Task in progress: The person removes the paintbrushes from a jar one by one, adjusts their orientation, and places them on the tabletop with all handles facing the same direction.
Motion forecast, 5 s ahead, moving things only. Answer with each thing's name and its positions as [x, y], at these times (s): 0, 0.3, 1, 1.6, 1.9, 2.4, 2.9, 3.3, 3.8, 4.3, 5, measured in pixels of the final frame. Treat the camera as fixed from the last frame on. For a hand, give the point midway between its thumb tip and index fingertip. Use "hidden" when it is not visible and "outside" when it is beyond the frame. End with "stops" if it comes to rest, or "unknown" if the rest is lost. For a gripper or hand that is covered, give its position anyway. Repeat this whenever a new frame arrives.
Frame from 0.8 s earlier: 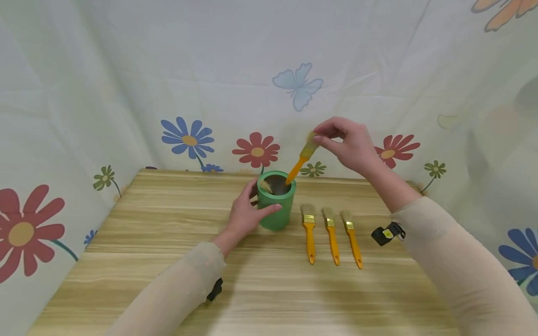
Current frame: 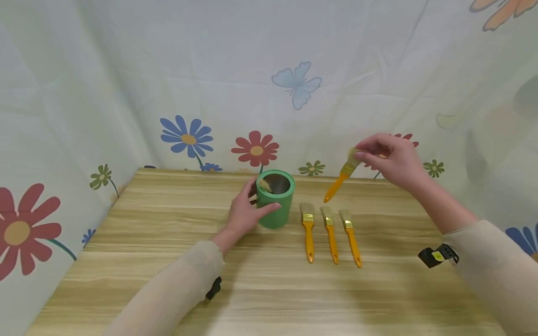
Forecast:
orange-handled paintbrush: [343, 175] [355, 188] [379, 218] [383, 236] [380, 238] [373, 238] [371, 238] [370, 238] [370, 236] [373, 239] [373, 239]
right hand: [350, 154] [361, 169] [377, 195] [375, 206] [370, 206] [359, 206] [352, 207] [352, 207] [352, 206] [356, 198] [324, 181]

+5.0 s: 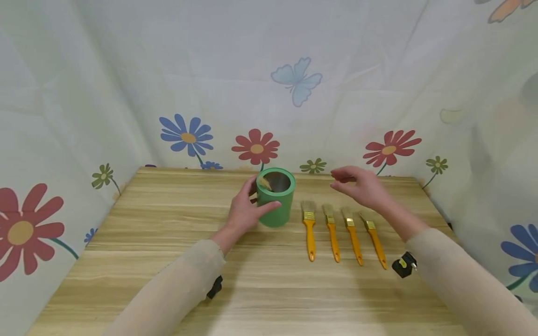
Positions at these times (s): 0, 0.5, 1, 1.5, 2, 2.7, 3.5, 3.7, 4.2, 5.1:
orange-handled paintbrush: [266, 184] [266, 184] [266, 184] [266, 184] [265, 183] [270, 181] [283, 178] [290, 170] [312, 152] [372, 205]
right hand: [325, 180] [293, 173] [271, 178] [259, 185] [257, 184] [262, 178] [279, 156] [289, 145] [318, 128] [368, 176]

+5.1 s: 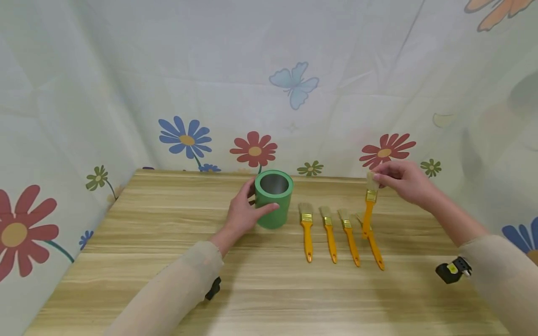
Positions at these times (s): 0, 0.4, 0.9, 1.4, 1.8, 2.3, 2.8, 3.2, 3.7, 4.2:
orange-handled paintbrush: [369, 205] [389, 222] [395, 234] [394, 238] stops
right hand: [365, 177] [381, 191] [383, 202] [377, 205] [374, 206] [369, 208] [368, 207] [370, 206] [376, 202] [377, 205]

